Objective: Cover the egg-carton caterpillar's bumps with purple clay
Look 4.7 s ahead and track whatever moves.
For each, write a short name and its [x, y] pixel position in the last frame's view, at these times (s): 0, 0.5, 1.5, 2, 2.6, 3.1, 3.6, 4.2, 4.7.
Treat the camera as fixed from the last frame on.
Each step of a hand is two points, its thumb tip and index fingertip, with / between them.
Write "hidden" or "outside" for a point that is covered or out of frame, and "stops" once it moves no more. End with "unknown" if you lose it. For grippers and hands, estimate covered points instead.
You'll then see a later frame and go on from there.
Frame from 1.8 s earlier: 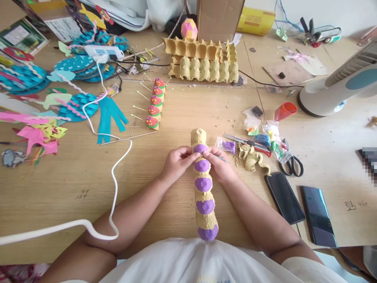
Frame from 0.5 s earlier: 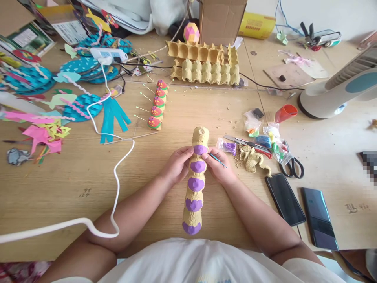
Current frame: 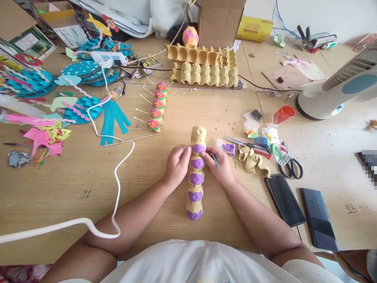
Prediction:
small plastic bag of purple clay: [227, 148] [227, 148] [226, 146] [218, 148] [210, 156] [210, 158] [209, 159] [211, 157] [208, 161]
thin blue sculpting tool: [215, 160] [214, 161] [222, 158] [226, 157] [220, 168] [220, 169] [221, 165] [234, 160] [231, 167]
left hand: [191, 147]/[195, 152] [187, 152]/[192, 153] [181, 145]/[181, 143] [192, 152]/[193, 148] [200, 158]/[200, 155] [197, 158]/[201, 159] [198, 156]/[200, 157] [197, 155]/[200, 152] [205, 162]/[205, 158]
right hand: [200, 151]/[200, 152] [205, 151]/[200, 150] [222, 149]/[229, 141] [215, 151]/[216, 143] [207, 159]/[208, 153] [207, 160]/[206, 155] [207, 164]/[208, 155] [215, 152]/[217, 155] [212, 154]/[211, 162]

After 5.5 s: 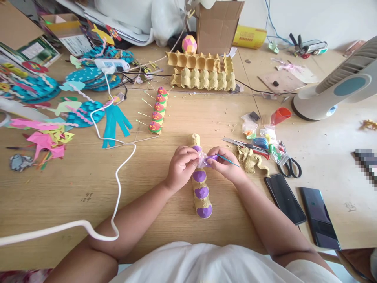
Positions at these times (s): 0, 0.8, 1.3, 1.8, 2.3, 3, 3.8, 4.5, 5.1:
small plastic bag of purple clay: [206, 160] [208, 158] [211, 160] [224, 148] [229, 148] [218, 153] [228, 149] stops
thin blue sculpting tool: [227, 160] [225, 165] [228, 165] [227, 158] [219, 176] [237, 161] [222, 161] [230, 168] [222, 166]
left hand: [200, 157]/[199, 159] [205, 163]/[198, 151] [203, 162]/[196, 151] [177, 153]/[199, 149] [188, 168]/[208, 160] [198, 159]/[196, 152] [201, 160]/[200, 154] [205, 165]/[205, 156] [204, 162]/[205, 162]
right hand: [206, 160]/[211, 159] [207, 160]/[208, 160] [208, 159]/[211, 162] [218, 147]/[220, 138] [204, 163]/[201, 159] [219, 145]/[216, 158] [204, 158]/[206, 161] [206, 157]/[209, 170] [207, 158]/[206, 164]

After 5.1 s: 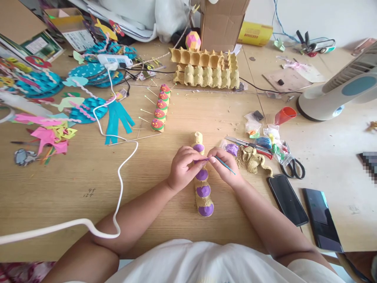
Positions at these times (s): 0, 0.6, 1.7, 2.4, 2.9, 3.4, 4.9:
thin blue sculpting tool: [224, 165] [231, 170] [232, 167] [220, 162] [216, 164] [215, 163] [217, 165]
small piece of purple clay: [204, 159] [205, 160] [204, 155] [200, 151] stops
left hand: [207, 161]/[207, 160] [203, 159]/[203, 163] [195, 151]/[195, 160] [190, 147]/[191, 151] [191, 150]/[190, 154] [190, 149]/[190, 154] [190, 147]/[189, 149]
right hand: [210, 157]/[208, 163] [209, 158]/[211, 170] [214, 152]/[210, 163] [206, 151]/[207, 159] [204, 154]/[205, 159] [203, 152]/[205, 158] [204, 154]/[202, 156]

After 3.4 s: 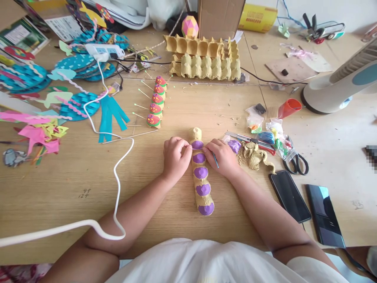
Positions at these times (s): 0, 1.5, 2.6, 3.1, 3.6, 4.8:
thin blue sculpting tool: [215, 160] [218, 162] [222, 159] [223, 154] [215, 139] [215, 141]
small piece of purple clay: [197, 150] [198, 148] [201, 148] [199, 141] [194, 130] [196, 132]
left hand: [189, 146]/[188, 151] [189, 144]/[187, 146] [194, 144]/[190, 144] [189, 138]/[182, 137] [187, 132]/[183, 132] [189, 133]/[187, 133]
right hand: [203, 149]/[205, 155] [203, 151]/[202, 153] [207, 149]/[204, 150] [207, 142]/[206, 146] [202, 129]/[201, 134] [204, 131]/[203, 135]

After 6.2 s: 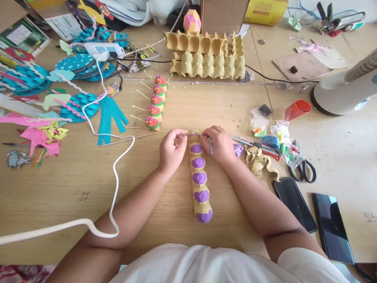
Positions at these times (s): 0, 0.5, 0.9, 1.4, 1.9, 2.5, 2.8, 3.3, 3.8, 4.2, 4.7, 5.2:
thin blue sculpting tool: [211, 146] [211, 146] [210, 146] [210, 145] [210, 144] [215, 143] [221, 139] [220, 140] [221, 141] [217, 146] [222, 159] [219, 179]
small piece of purple clay: [194, 134] [200, 135] [197, 134] [200, 134] [201, 134] [202, 132] hidden hidden hidden [199, 142] [198, 151] [194, 174]
left hand: [185, 137]/[187, 133] [196, 134]/[198, 133] [190, 125]/[191, 124] [195, 135]/[200, 132] [196, 135]/[199, 132] [199, 131]/[199, 131] [191, 125]/[191, 127] [193, 132]/[195, 134] [186, 127]/[191, 128] [198, 144]/[198, 139] [196, 154]/[197, 152] [193, 176]/[195, 178]
right hand: [202, 136]/[201, 139] [201, 137]/[200, 139] [201, 137]/[200, 139] [201, 137]/[201, 138] [204, 134]/[204, 137] [203, 133]/[202, 136] [206, 129]/[206, 133] [206, 129]/[206, 134] [205, 129]/[205, 134] [193, 143]/[197, 146] [196, 154]/[199, 162] [192, 177]/[196, 182]

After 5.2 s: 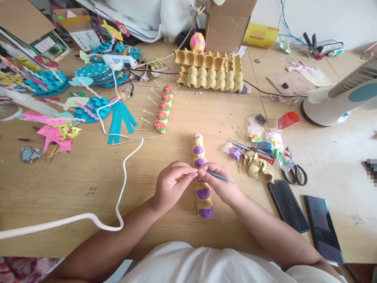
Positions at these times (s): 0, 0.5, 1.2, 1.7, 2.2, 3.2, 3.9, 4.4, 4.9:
thin blue sculpting tool: [220, 176] [225, 156] [219, 157] [219, 158] [221, 162] [218, 158] [215, 157] stops
small piece of purple clay: [197, 171] [201, 147] [199, 152] stops
left hand: [196, 173]/[198, 175] [188, 147]/[191, 147] [192, 158]/[198, 150] [194, 160]/[196, 152] [195, 158]/[197, 149] [196, 152]/[196, 153] [196, 152]/[198, 153] [194, 154]/[192, 142] [197, 154]/[186, 150]
right hand: [197, 173]/[199, 179] [211, 144]/[211, 150] [206, 147]/[202, 148] [205, 147]/[202, 148] [206, 149]/[204, 155] [204, 148]/[204, 150] [202, 148]/[210, 153] [201, 149]/[211, 154] [197, 155]/[213, 154]

